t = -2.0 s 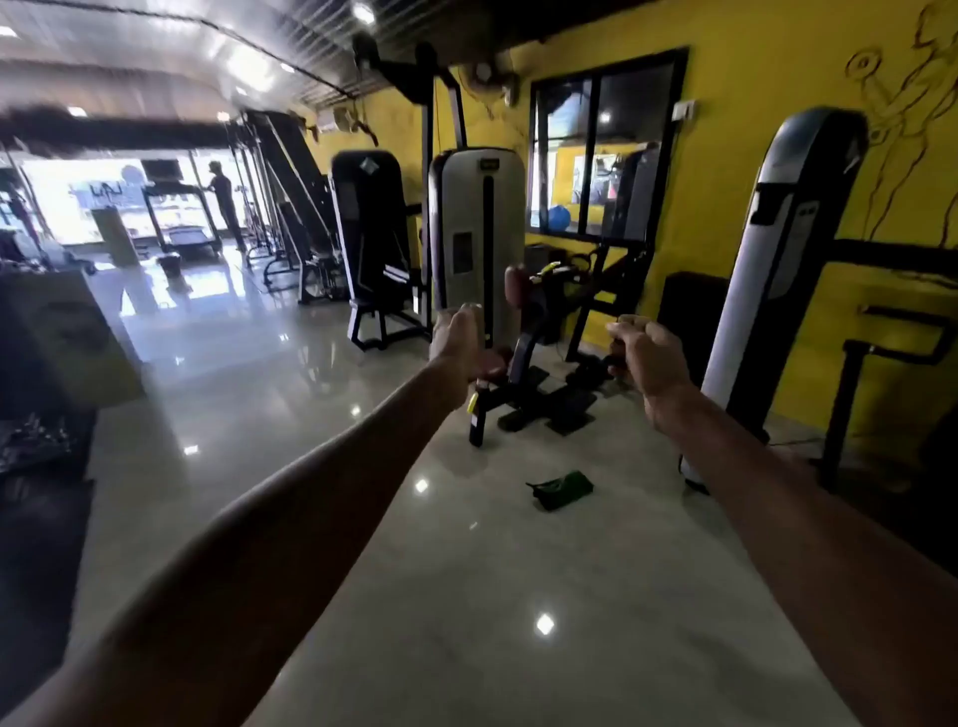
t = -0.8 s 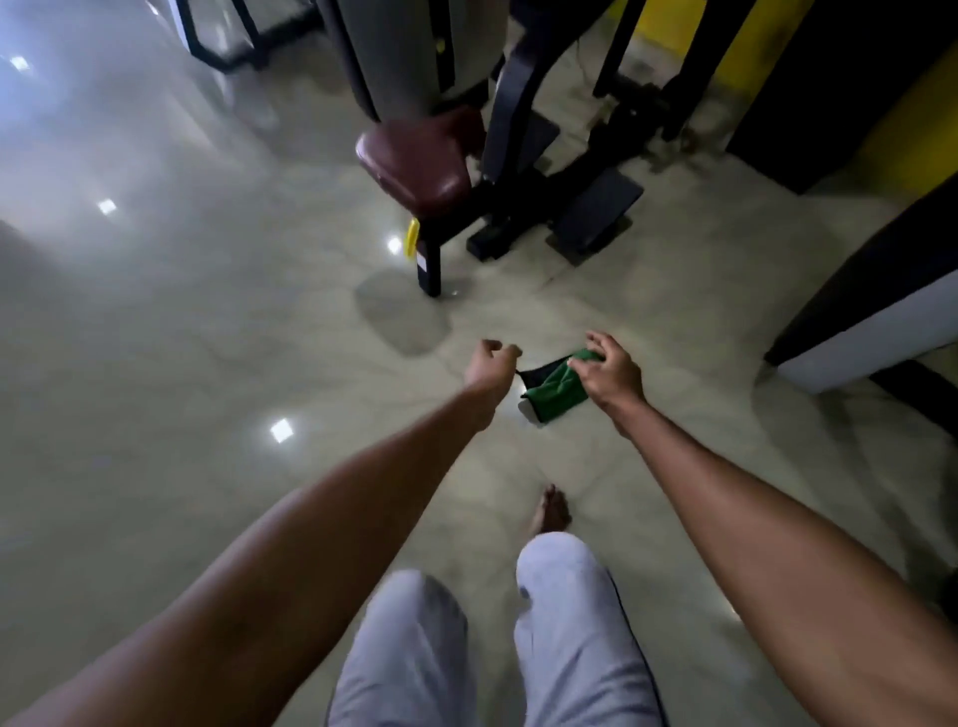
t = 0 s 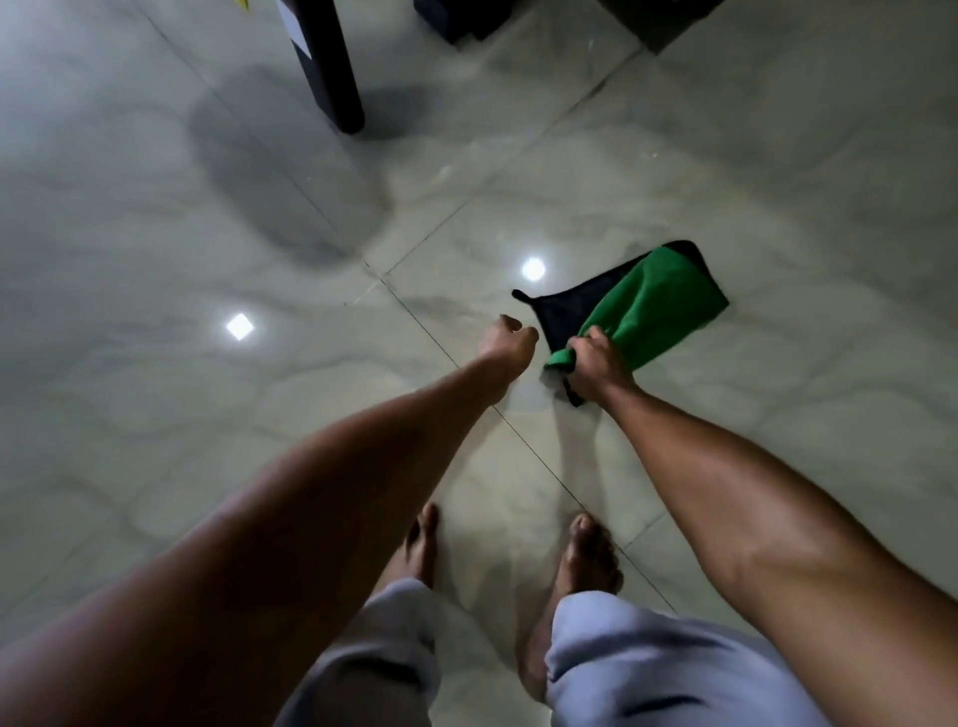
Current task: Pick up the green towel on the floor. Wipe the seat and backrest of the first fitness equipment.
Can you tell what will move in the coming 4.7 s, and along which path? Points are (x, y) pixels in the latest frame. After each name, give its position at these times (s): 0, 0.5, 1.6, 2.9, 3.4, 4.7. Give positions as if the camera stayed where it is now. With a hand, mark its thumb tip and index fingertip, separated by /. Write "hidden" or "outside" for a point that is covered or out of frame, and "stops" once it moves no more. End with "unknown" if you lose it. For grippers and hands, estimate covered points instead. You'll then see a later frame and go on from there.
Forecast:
green and black towel: (641, 310) (552, 128) hidden hidden hidden outside
left hand: (529, 335)/(521, 331) (615, 72)/(545, 35) unknown
right hand: (570, 373)/(570, 354) outside unknown

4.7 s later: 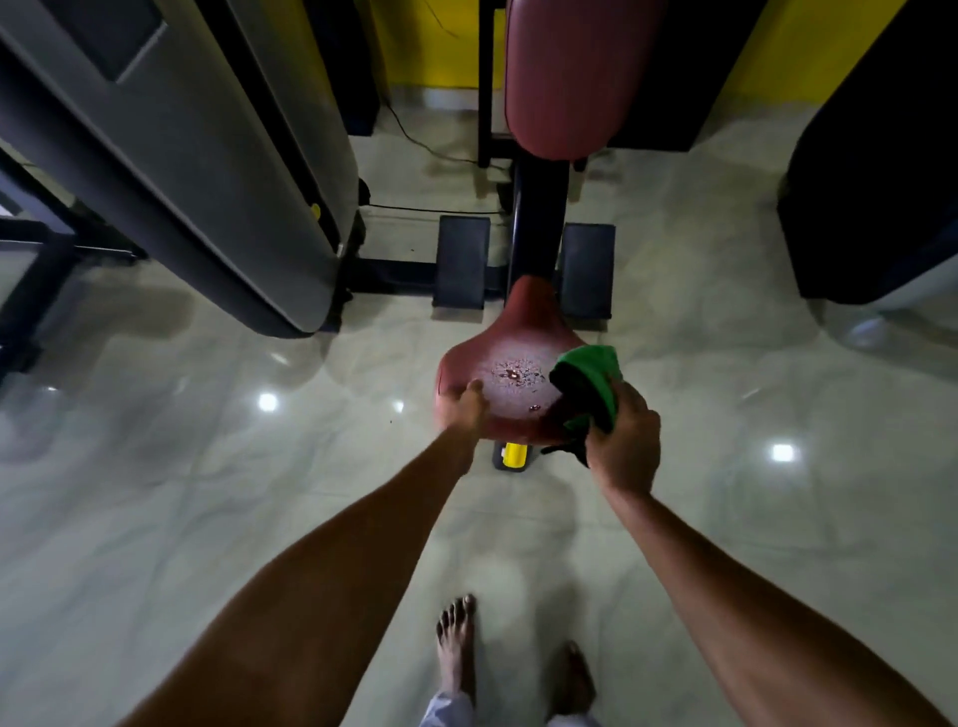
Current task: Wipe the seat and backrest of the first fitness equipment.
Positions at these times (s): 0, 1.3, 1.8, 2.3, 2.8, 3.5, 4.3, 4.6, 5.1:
green and black towel: (585, 390) (567, 361) (528, 361) (477, 384) (470, 386) (497, 336) (504, 307) (492, 324) (549, 312)
left hand: (481, 382)/(483, 390) (426, 400)/(437, 407) (431, 398)/(444, 405) (440, 403)/(460, 398) (442, 404)/(458, 398) (432, 393)/(449, 392) (427, 382)/(434, 404) stops
right hand: (597, 426)/(612, 380) (544, 358)/(566, 351) (505, 374)/(521, 353) (463, 409)/(470, 383) (455, 401)/(463, 379) (485, 352)/(494, 320) (493, 322)/(500, 300) (480, 347)/(478, 325) (519, 326)/(560, 299)

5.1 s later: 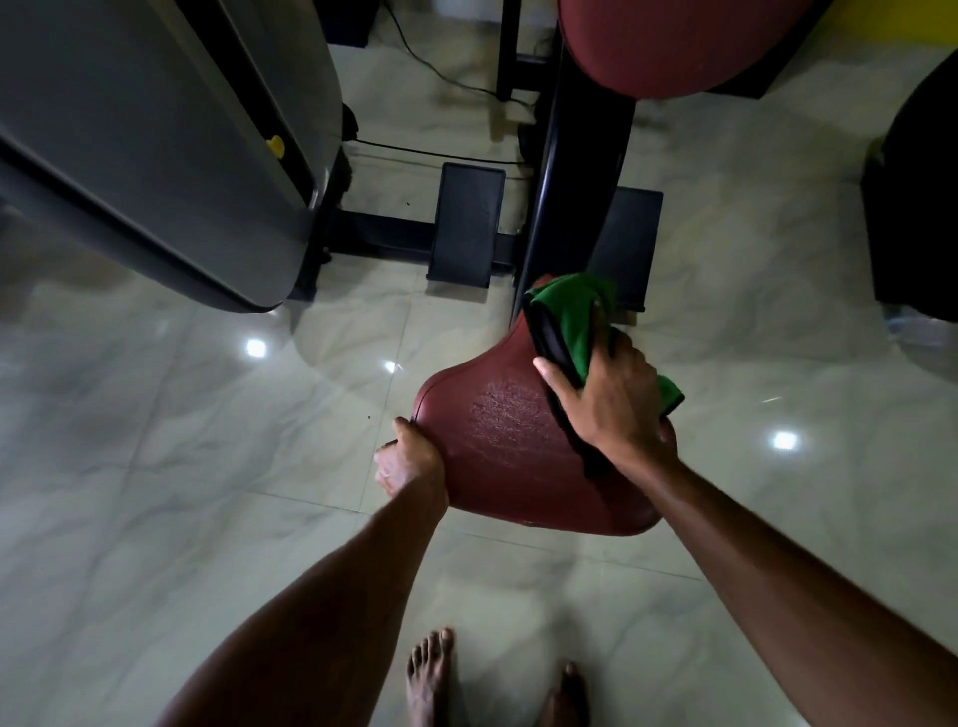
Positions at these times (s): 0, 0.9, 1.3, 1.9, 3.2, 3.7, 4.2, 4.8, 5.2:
green and black towel: (584, 337) (638, 442) (577, 476) (409, 418) (524, 304) (601, 349) (635, 463) (404, 413) (453, 356)
left hand: (399, 422)/(416, 442) (406, 434)/(433, 437) (407, 454)/(435, 448) (399, 484)/(429, 475) (399, 450)/(434, 443) (402, 447)/(433, 442) (401, 462)/(432, 457) (343, 459)/(414, 466) (431, 337)/(433, 343)
right hand: (538, 357)/(600, 316) (611, 468)/(665, 427) (548, 523)/(559, 470) (387, 465)/(403, 416) (524, 351)/(533, 295) (583, 359)/(618, 356) (588, 492)/(634, 468) (402, 449)/(392, 405) (476, 336)/(447, 338)

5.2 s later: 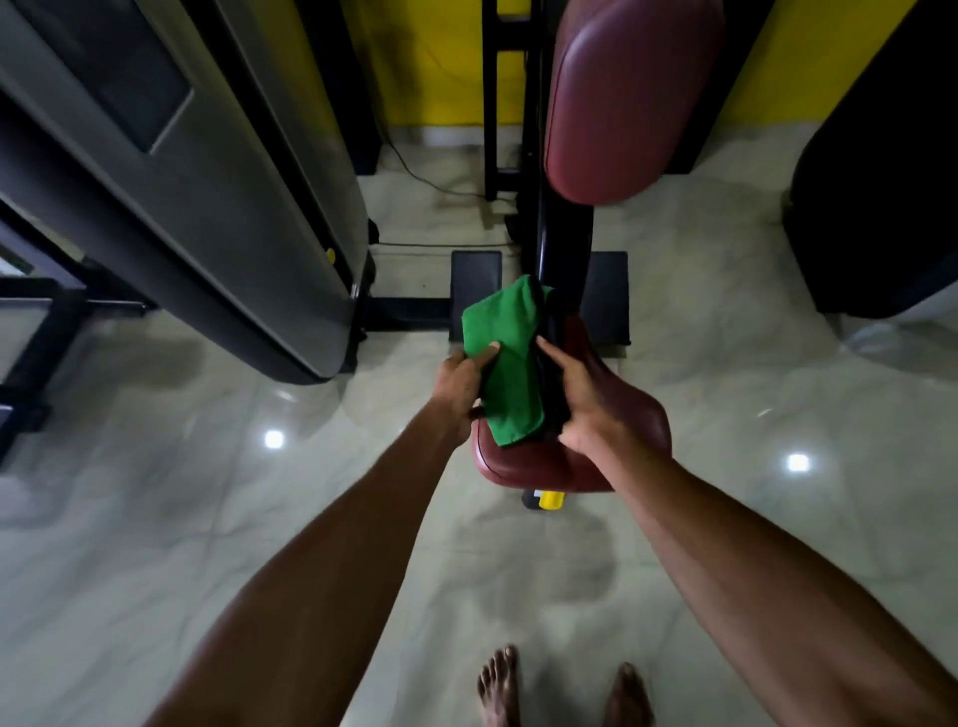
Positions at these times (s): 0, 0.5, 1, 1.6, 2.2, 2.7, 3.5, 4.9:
green and black towel: (512, 360) (614, 256) (630, 194) (628, 158) (622, 47) (578, 59) (661, 54) (671, 44)
left hand: (500, 347)/(497, 356) (573, 173)/(606, 234) (534, 99)/(570, 101) (543, 109)/(602, 126) (548, 100)/(598, 98) (543, 97)/(581, 79) (543, 102)/(585, 94) (543, 134)/(575, 146)
right hand: (526, 344)/(504, 352) (611, 258)/(640, 237) (592, 203)/(664, 189) (587, 170)/(635, 137) (581, 76)/outside (553, 94)/outside (649, 17)/outside (650, 27)/outside

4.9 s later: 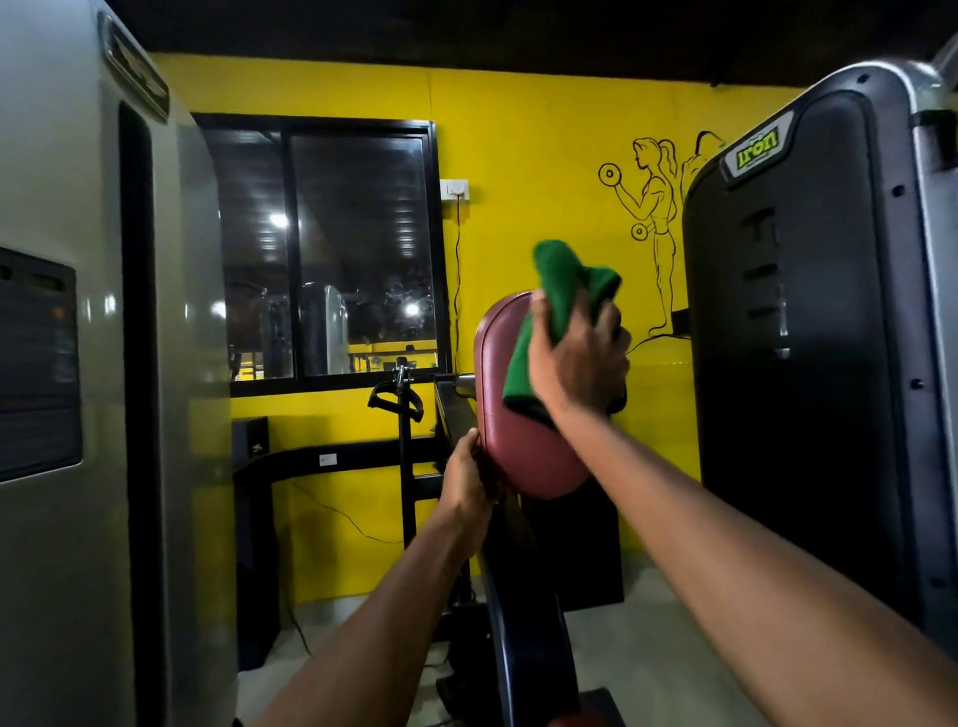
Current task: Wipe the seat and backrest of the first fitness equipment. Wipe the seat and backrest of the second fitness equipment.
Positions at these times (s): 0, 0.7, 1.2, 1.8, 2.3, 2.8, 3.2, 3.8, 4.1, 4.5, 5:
green and black towel: (561, 322) (504, 321) (555, 341) (493, 366) (547, 313) (643, 445) (893, 235) outside outside outside outside
left hand: (475, 434)/(510, 439) (477, 421)/(515, 421) (483, 417)/(518, 415) (461, 396)/(511, 402) (468, 384)/(513, 388) (481, 358)/(517, 393) (785, 230)/(793, 277) outside outside outside outside
right hand: (543, 298)/(573, 293) (473, 281)/(507, 284) (543, 337)/(569, 291) (458, 376)/(468, 342) (540, 292)/(569, 278) (656, 385)/(648, 451) (906, 181)/(826, 211) outside outside outside outside

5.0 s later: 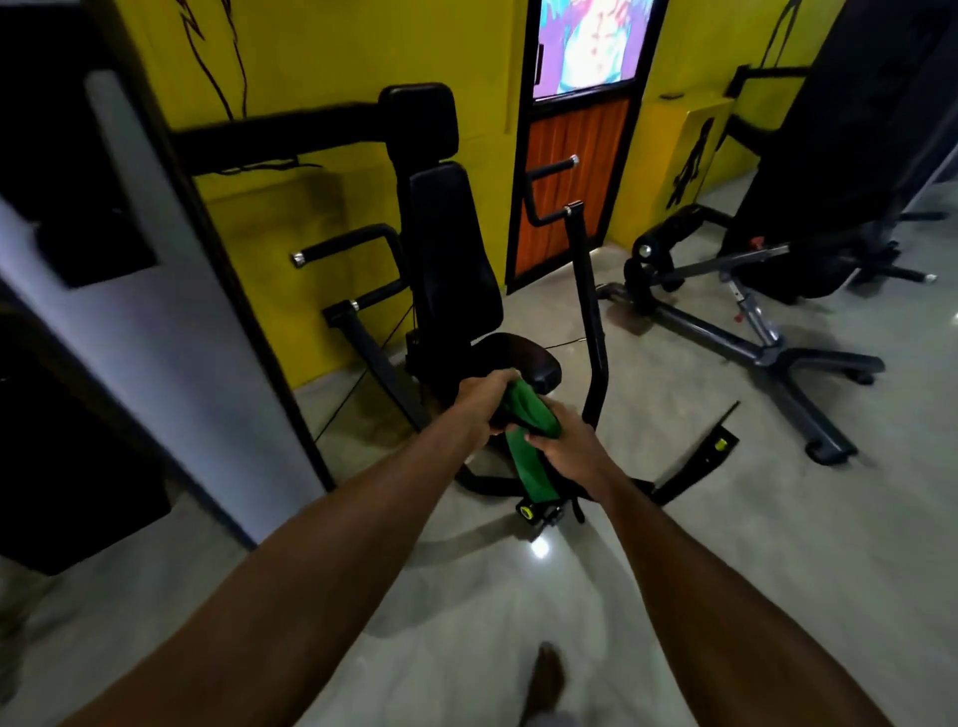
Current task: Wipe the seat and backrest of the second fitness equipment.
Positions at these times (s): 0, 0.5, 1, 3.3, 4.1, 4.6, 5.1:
green and black towel: (531, 435) (564, 342) (529, 356) (488, 368) (495, 340) (466, 354) (465, 348)
left hand: (522, 377)/(510, 387) (499, 349)/(505, 356) (484, 357)/(486, 370) (471, 393)/(478, 404) (470, 383)/(479, 391) stops
right hand: (525, 443)/(528, 405) (568, 353)/(577, 340) (532, 369)/(535, 352) (492, 376)/(482, 364) (500, 349)/(490, 337) (468, 358)/(461, 350) (464, 351)/(461, 347)

